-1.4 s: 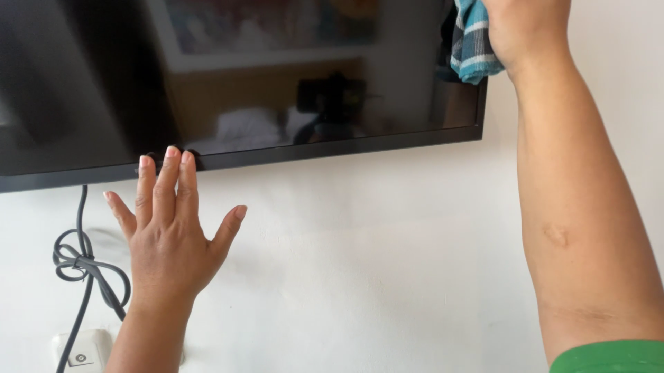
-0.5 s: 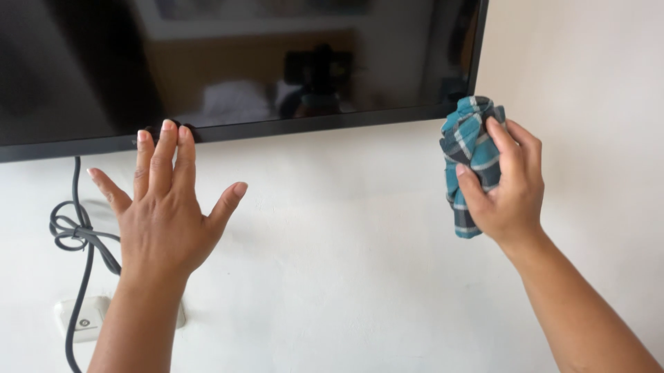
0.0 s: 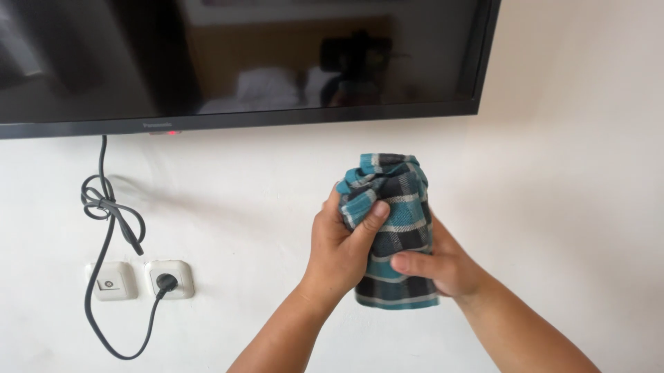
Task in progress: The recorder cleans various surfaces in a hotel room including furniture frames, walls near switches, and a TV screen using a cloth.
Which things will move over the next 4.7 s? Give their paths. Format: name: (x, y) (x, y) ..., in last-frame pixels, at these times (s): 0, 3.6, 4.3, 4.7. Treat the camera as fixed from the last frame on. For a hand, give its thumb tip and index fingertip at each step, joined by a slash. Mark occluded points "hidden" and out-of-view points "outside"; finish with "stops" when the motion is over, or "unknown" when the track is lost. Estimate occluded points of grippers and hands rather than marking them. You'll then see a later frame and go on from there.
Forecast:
blue plaid cloth: (392, 226) hidden (386, 44) (487, 30)
left hand: (385, 204)/(383, 195) (278, 178)/(250, 120) (272, 181)/(238, 123) (264, 183)/(228, 122)

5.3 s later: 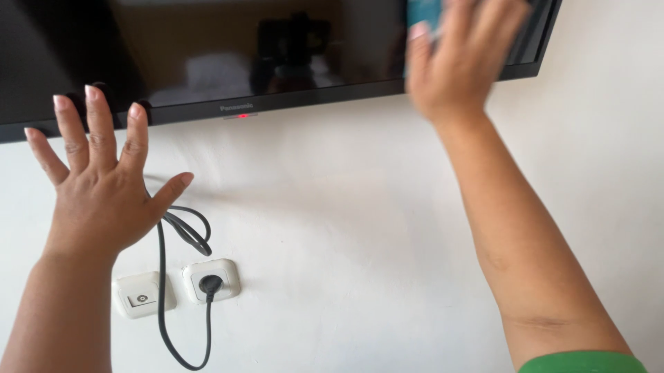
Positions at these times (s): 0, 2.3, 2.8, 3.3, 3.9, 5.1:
blue plaid cloth: (425, 19) (221, 89) (353, 56) (457, 29) (482, 76) (290, 147)
left hand: (188, 180)/(137, 114) (97, 217)/(56, 167) (90, 218)/(45, 162) (99, 209)/(54, 150) (91, 223)/(49, 158) (40, 307)/(37, 244)
right hand: (432, 48)/outside (246, 94)/(239, 69) (300, 60)/(292, 49) (475, 3)/(517, 7) (454, 98)/(472, 60) (304, 159)/(296, 123)

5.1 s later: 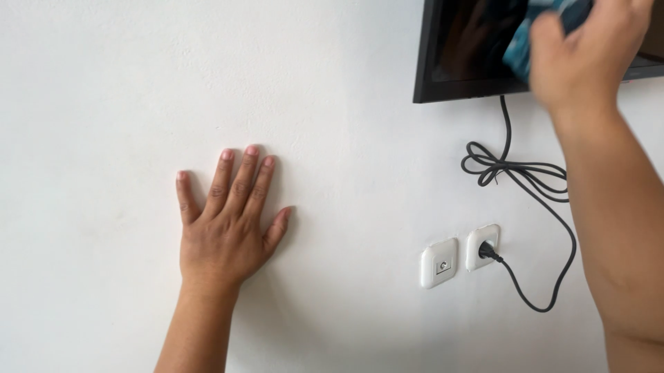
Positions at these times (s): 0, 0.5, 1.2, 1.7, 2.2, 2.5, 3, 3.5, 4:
blue plaid cloth: (539, 29) (468, 30) (367, 32) (298, 119) (431, 87) (359, 107) (425, 84) (550, 52) outside
left hand: (289, 211)/(268, 158) (341, 207)/(331, 161) (280, 178)/(264, 129) (201, 212)/(182, 166) (299, 181)/(287, 144) (328, 173)/(314, 141) (335, 163)/(312, 132) (338, 173)/(309, 140) (342, 173)/(310, 145)

